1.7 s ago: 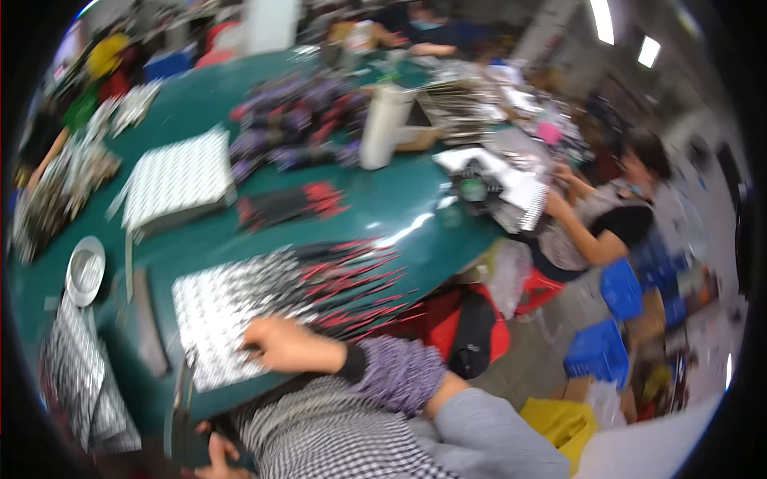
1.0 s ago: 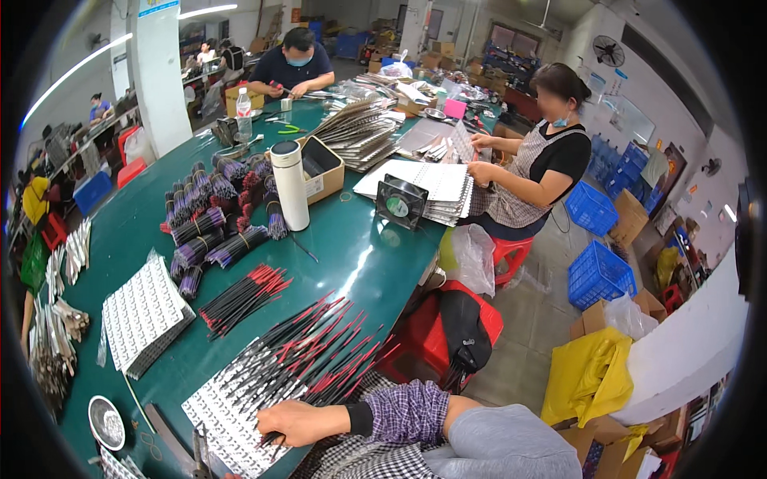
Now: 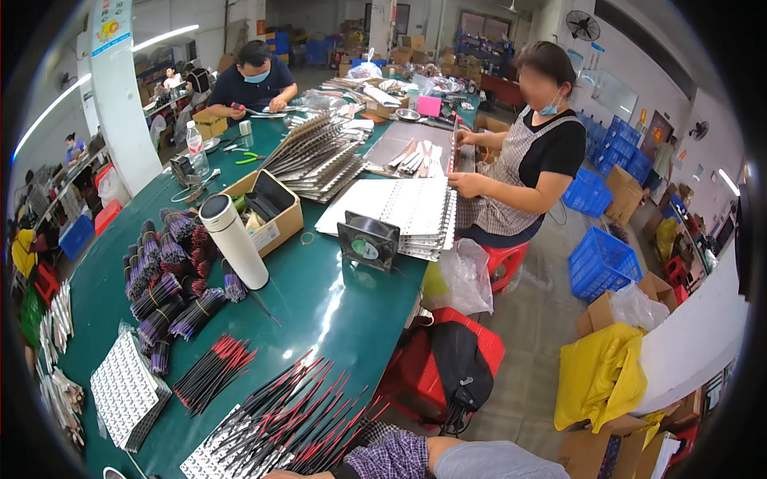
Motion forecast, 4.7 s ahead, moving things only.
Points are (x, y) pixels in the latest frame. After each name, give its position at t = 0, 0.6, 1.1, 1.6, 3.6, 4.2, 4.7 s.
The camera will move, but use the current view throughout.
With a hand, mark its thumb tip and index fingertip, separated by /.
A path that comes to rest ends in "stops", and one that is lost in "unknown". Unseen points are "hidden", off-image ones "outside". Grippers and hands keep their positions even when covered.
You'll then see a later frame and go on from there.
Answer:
right hand: outside outside outside outside (202, 407)/(194, 399) (195, 400)/(191, 394) (190, 398)/(186, 392)

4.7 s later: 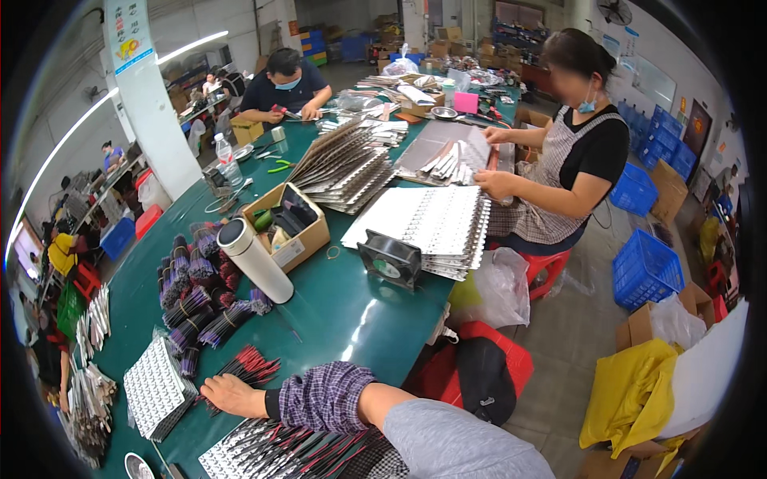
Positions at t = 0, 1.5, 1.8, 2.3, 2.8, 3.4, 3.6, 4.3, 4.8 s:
handful of black and red wires: (213, 394) (258, 475) outside outside stops
right hand: (217, 397)/(213, 392) (263, 477)/(252, 475) outside outside outside outside outside outside outside

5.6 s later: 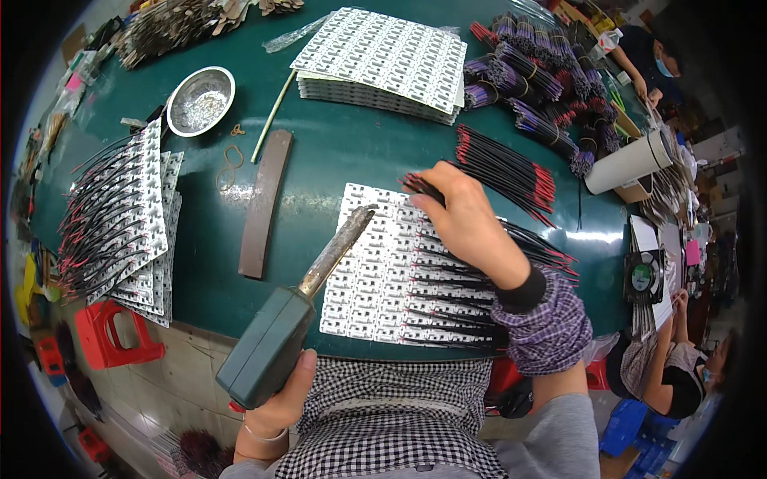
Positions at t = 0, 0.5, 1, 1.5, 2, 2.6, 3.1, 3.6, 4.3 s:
green soldering gun: (277, 326) (304, 269) (317, 265) (326, 262) (323, 264) (303, 271) (296, 283) (310, 280) (324, 275)
handful of black and red wires: (431, 192) (425, 201) (424, 202) (425, 201) (428, 197) (425, 195) (434, 202) (420, 212) (419, 212)
left hand: (303, 358)/(276, 320) (324, 309)/(301, 276) (329, 305)/(317, 277) (340, 302)/(327, 291) (335, 300)/(327, 294) (323, 311)/(310, 295) (321, 319)/(299, 295) (327, 319)/(312, 291) (340, 319)/(320, 301)
right hand: (416, 197)/(418, 186) (407, 204)/(410, 195) (407, 204)/(413, 203) (407, 203)/(416, 205) (409, 201)/(415, 202) (408, 201)/(410, 199) (418, 198)/(416, 187) (405, 214)/(411, 210) (406, 216)/(411, 212)

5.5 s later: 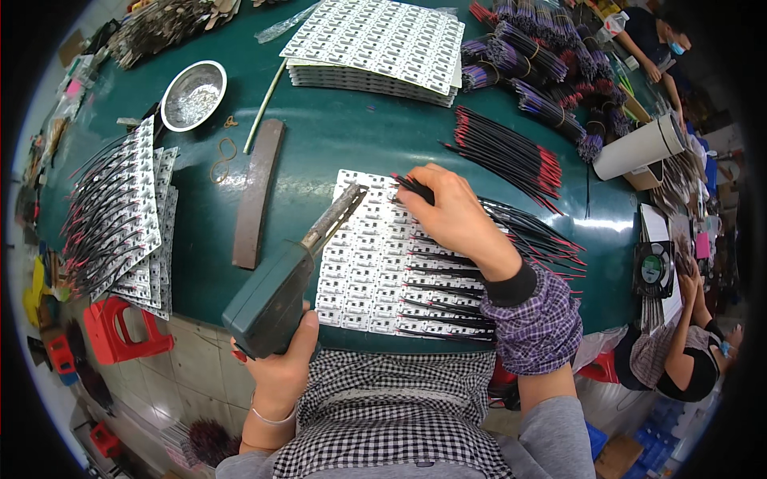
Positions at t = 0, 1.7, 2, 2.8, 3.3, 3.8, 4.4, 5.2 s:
green soldering gun: (280, 280) (292, 282) (304, 279) (309, 280) (316, 280) (286, 286) (301, 289) (298, 292)
handful of black and red wires: (423, 192) (423, 213) (420, 210) (420, 209) (420, 204) (428, 208) (420, 224) (419, 223)
left hand: (306, 320)/(290, 294) (320, 319)/(300, 293) (322, 319)/(304, 289) (332, 322)/(318, 313) (334, 327)/(316, 311) (315, 323)/(295, 295) (316, 328)/(297, 299) (318, 327)/(307, 317)
right hand: (405, 195)/(411, 191) (403, 217)/(408, 205) (404, 214)/(411, 206) (404, 214)/(412, 211) (400, 209)/(413, 204) (409, 207)/(412, 197) (403, 229)/(412, 221) (406, 230)/(416, 223)

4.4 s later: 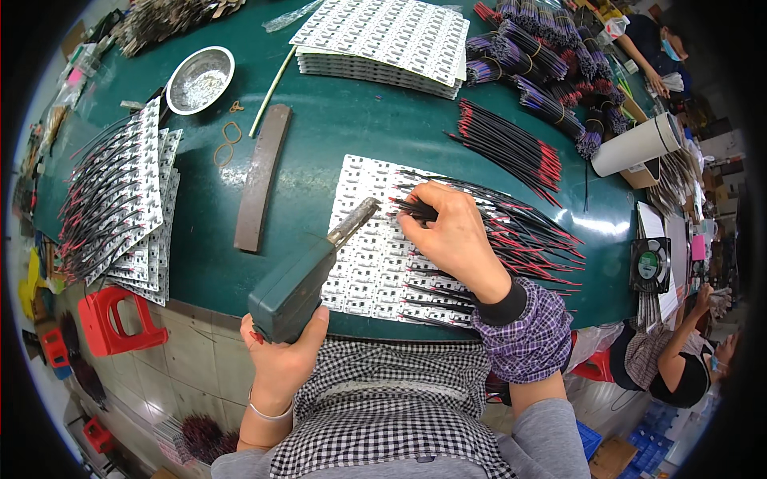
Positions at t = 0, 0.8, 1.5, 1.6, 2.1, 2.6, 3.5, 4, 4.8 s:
green soldering gun: (303, 273) (300, 277) (317, 281) (311, 281) (278, 290) (298, 292) (307, 293) (303, 298) (312, 300)
handful of black and red wires: (423, 211) (423, 210) (426, 205) (427, 203) (453, 199) (428, 228) stops
left hand: (317, 313)/(299, 283) (319, 313)/(309, 302) (326, 315)/(305, 305) (319, 318)/(305, 307) (310, 325)/(289, 295) (316, 330)/(295, 297) (320, 329)/(310, 312) (323, 333)/(312, 325) (324, 334)/(317, 332)
right hand: (406, 216)/(415, 208) (409, 216)/(419, 211) (409, 213)/(421, 213) (411, 212)/(423, 212) (427, 202)/(428, 188) (408, 233)/(416, 223) (406, 233)/(414, 228) stops

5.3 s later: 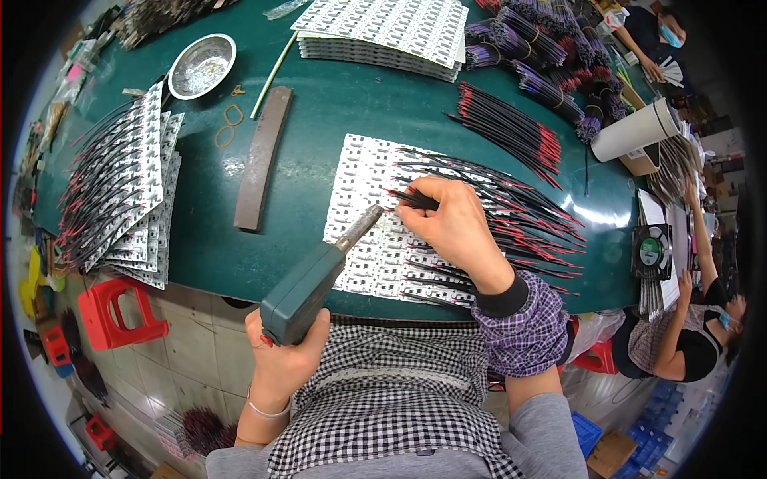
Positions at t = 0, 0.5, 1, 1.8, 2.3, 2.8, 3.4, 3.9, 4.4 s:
green soldering gun: (313, 278) (276, 271) (264, 273) (288, 289) (287, 290) (305, 292) (298, 296) (307, 297) (277, 302)
handful of black and red wires: (423, 201) (421, 201) (440, 200) (423, 221) (422, 220) (420, 220) (420, 218) (419, 216) (428, 221)
left hand: (324, 313)/(313, 310) (304, 313)/(288, 288) (296, 315)/(276, 278) (314, 325)/(296, 293) (315, 327)/(298, 295) (325, 326)/(313, 310) (320, 330)/(307, 314) (323, 332)/(315, 322) (306, 335)/(285, 303)
right hand: (405, 208)/(413, 206) (404, 209)/(414, 202) (416, 205)/(421, 193) (403, 224)/(407, 217) (403, 220)/(407, 217) (403, 221)/(409, 222) (403, 220)/(409, 221) (400, 220)/(409, 221) (417, 224)/(413, 210)

